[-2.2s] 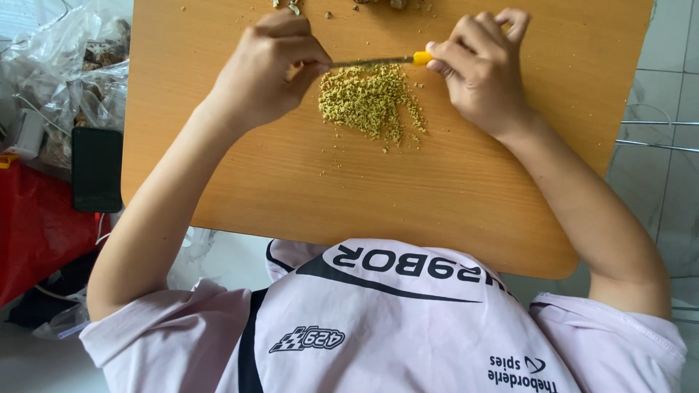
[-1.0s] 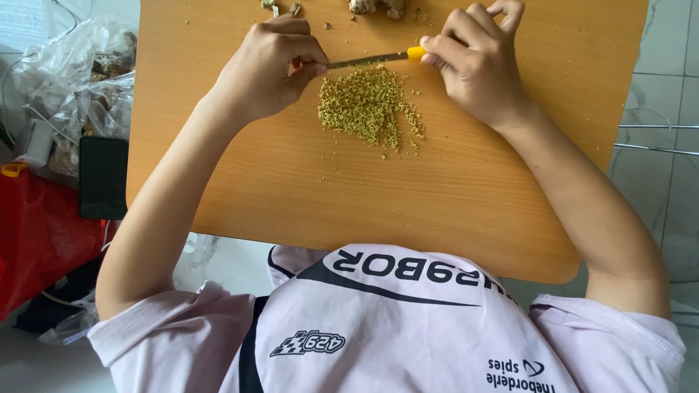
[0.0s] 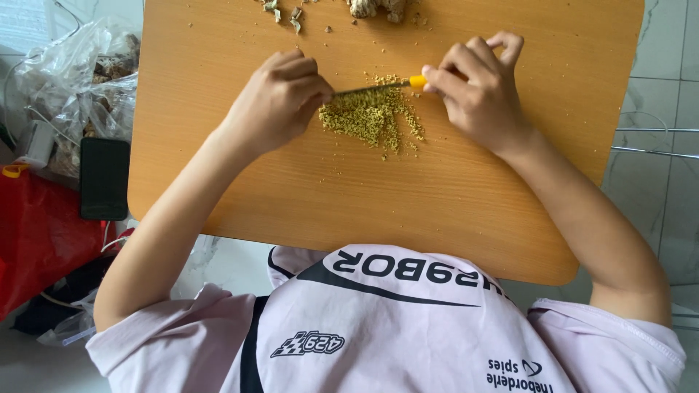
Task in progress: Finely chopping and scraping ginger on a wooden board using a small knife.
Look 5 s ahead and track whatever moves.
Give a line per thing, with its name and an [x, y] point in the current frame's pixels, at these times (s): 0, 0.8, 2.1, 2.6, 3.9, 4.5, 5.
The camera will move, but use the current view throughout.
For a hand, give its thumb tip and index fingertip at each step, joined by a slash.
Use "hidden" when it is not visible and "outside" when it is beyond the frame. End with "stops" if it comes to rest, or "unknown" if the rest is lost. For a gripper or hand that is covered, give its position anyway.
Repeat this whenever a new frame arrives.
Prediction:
small knife with yellow handle: [400, 84] [395, 35] [399, 46] [405, 108] [401, 131] [408, 136] [413, 143]
left hand: [327, 93]/[327, 98] [313, 33]/[318, 41] [327, 43]/[324, 46] [332, 109]/[333, 119] [330, 132]/[323, 144] [333, 135]/[327, 147] [333, 137]/[331, 151]
right hand: [428, 73]/[426, 76] [427, 25]/[426, 35] [419, 38]/[423, 41] [426, 103]/[428, 102] [439, 119]/[430, 127] [453, 126]/[435, 134] [455, 135]/[440, 143]

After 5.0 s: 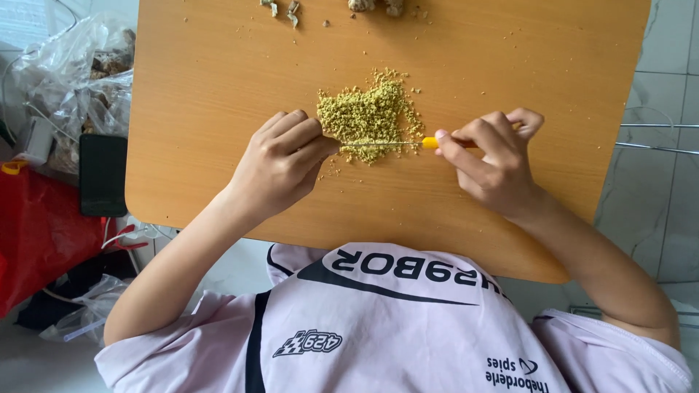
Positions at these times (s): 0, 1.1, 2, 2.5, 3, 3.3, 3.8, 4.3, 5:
small knife with yellow handle: [411, 143] [408, 164] [406, 146] [405, 150] [403, 177] [389, 211] [449, 159] [477, 133] [470, 133]
left hand: [330, 137]/[328, 152] [337, 162]/[328, 175] [332, 142]/[326, 152] [334, 147]/[321, 160] [327, 180]/[320, 192] [314, 230]/[320, 217] [368, 187]/[345, 111] [370, 184]/[389, 177] [384, 225]/[409, 172]
right hand: [454, 135]/[438, 143] [451, 159]/[434, 166] [453, 137]/[437, 147] [454, 147]/[435, 151] [447, 172]/[432, 178] [422, 209]/[419, 212] [486, 158]/[489, 165] [509, 152]/[514, 145] [500, 150]/[505, 142]

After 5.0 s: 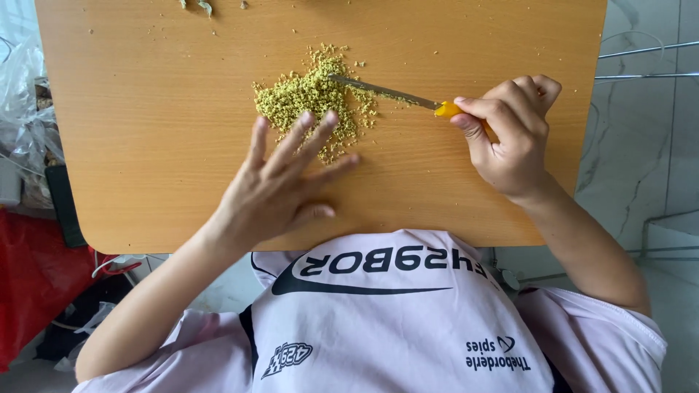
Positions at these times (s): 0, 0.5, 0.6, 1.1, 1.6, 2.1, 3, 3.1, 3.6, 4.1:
small knife with yellow handle: [419, 102] [415, 108] [413, 109] [409, 107] [406, 108] [362, 144] [333, 155] [334, 157] [363, 112] [374, 68]
left hand: [344, 217]/[360, 156] [327, 199]/[334, 141] [331, 208]/[343, 152] [298, 230]/[317, 187] [282, 204]/[311, 147] [241, 165]/[266, 153] [263, 198]/[253, 150] [265, 197]/[255, 149] [244, 221]/[249, 188] [250, 318]/[274, 290]
right hand: [453, 116]/[460, 105] [447, 118]/[453, 110] [445, 121]/[450, 110] [444, 120]/[446, 108] [441, 117]/[445, 110] [398, 136]/[398, 136] [365, 150]/[366, 147] [360, 159]/[367, 148] [390, 103]/[394, 109] [394, 76]/[393, 59]

